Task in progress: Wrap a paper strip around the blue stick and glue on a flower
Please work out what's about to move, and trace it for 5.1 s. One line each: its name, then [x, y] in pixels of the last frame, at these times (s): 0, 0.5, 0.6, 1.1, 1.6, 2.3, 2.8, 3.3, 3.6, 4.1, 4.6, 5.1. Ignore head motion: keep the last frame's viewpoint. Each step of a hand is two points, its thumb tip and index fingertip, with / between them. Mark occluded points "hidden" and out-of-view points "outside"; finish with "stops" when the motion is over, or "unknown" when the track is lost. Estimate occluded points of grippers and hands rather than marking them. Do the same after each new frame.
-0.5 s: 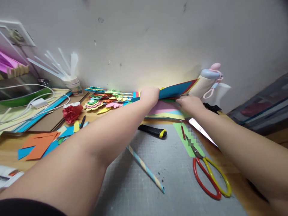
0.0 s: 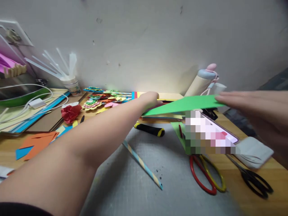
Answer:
green square paper sheet: [174, 126] outside outside hidden outside outside outside outside outside [128, 215] outside outside
bunch of colored paper sheets: [164, 97] [159, 107] stops
striped blue stick with orange flower: [136, 157] [136, 157] [136, 157] [136, 157] [136, 157] [132, 144] stops
left hand: [164, 101]/[159, 99] [148, 193]/[145, 197] [139, 203]/[132, 210] outside outside/[78, 189] outside outside outside outside/[91, 210] outside outside outside

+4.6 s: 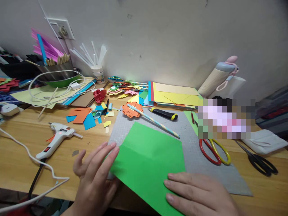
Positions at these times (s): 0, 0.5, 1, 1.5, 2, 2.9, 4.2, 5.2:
green square paper sheet: [150, 163] [152, 173] [146, 155] [145, 153] [161, 126] [131, 141] [144, 171] [149, 164]
left hand: [114, 168]/[118, 153] [107, 185]/[120, 181] [115, 169]/[119, 157] [131, 171]/[136, 161] [113, 164]/[119, 160] [118, 149]/[114, 145] [110, 180]/[123, 174] [127, 182]/[133, 180]
right hand: [188, 203]/[172, 194] [193, 186]/[175, 169] [181, 160]/[173, 147] [167, 172]/[157, 159] [178, 154]/[168, 146] [175, 155]/[175, 136] [161, 215]/[148, 187] [187, 188]/[165, 180]

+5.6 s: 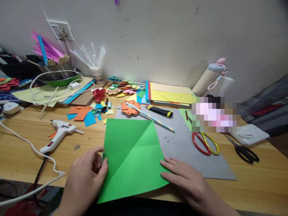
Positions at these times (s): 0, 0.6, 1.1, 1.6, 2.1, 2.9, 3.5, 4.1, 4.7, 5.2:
green square paper sheet: [132, 157] [146, 158] [146, 144] [145, 145] [135, 144] [137, 145] [138, 139] stops
large yellow paper sheet: [171, 97] [171, 97] [171, 97] [171, 97] [171, 97] [171, 97] [171, 97] [174, 98] [174, 94] [167, 75]
striped blue stick with orange flower: [148, 116] [148, 116] [148, 116] [148, 116] [148, 116] [147, 108] [145, 108] [146, 110] stops
left hand: [107, 159]/[106, 151] [120, 168]/[131, 158] [144, 179]/[145, 164] [128, 175]/[133, 172] [108, 175]/[118, 172] [98, 179]/[113, 171] [108, 169]/[118, 165] stops
right hand: [180, 179]/[162, 175] [193, 153]/[181, 152] [157, 182]/[148, 155] [151, 187]/[142, 159] [146, 159]/[139, 146] [161, 116]/[156, 115] [162, 112]/[157, 111] [160, 101]/[161, 99] [163, 94]/[164, 95] [170, 64]/[170, 67]

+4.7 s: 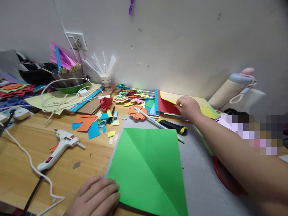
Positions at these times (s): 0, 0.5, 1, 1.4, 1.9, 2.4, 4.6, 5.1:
large yellow paper sheet: [189, 106] [181, 84] [177, 131] [176, 174] [165, 163] [165, 163] [185, 166] [169, 163]
left hand: [109, 201]/[119, 195] [109, 204]/[121, 196] [108, 212]/[124, 205] [109, 211]/[115, 207] outside/[108, 198] outside/[107, 191] outside/[121, 194] outside/[119, 194]
right hand: [176, 105]/[176, 107] [187, 74]/[186, 77] [173, 199]/[150, 169] [137, 207]/[128, 185] [127, 210]/[118, 181] [131, 208]/[120, 182] [144, 199]/[125, 178] [146, 177]/[137, 160]

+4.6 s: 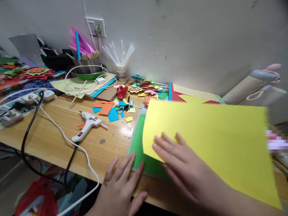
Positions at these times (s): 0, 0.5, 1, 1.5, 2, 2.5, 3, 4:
large yellow paper sheet: [207, 144] [188, 144] [197, 114] [203, 98] [198, 99] stops
left hand: [147, 191]/[144, 165] [144, 188]/[143, 164] [132, 173]/[138, 159] [133, 169]/[139, 165] [132, 167]/[138, 167] [137, 166]/[140, 164] [123, 180]/[131, 163] [140, 173]/[139, 168]
right hand: [170, 166]/[154, 149] [169, 152]/[158, 139] unknown

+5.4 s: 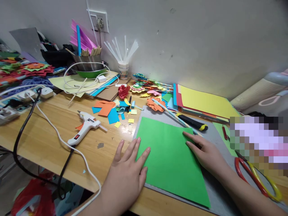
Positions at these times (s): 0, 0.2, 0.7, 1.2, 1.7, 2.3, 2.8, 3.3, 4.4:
green square paper sheet: [169, 156] [169, 156] [169, 156] [169, 156] [169, 156] [169, 156] [169, 156] [167, 149] [166, 149]
left hand: [148, 166]/[151, 149] [148, 166]/[150, 150] [150, 160]/[149, 143] [161, 175]/[152, 141] unknown
right hand: [187, 141]/[182, 133] [187, 141]/[182, 133] [187, 140]/[182, 133] [189, 139]/[184, 132] [190, 138]/[184, 132] [189, 138]/[184, 132] [188, 142]/[187, 128] [161, 190]/[149, 168] [162, 186]/[148, 170]

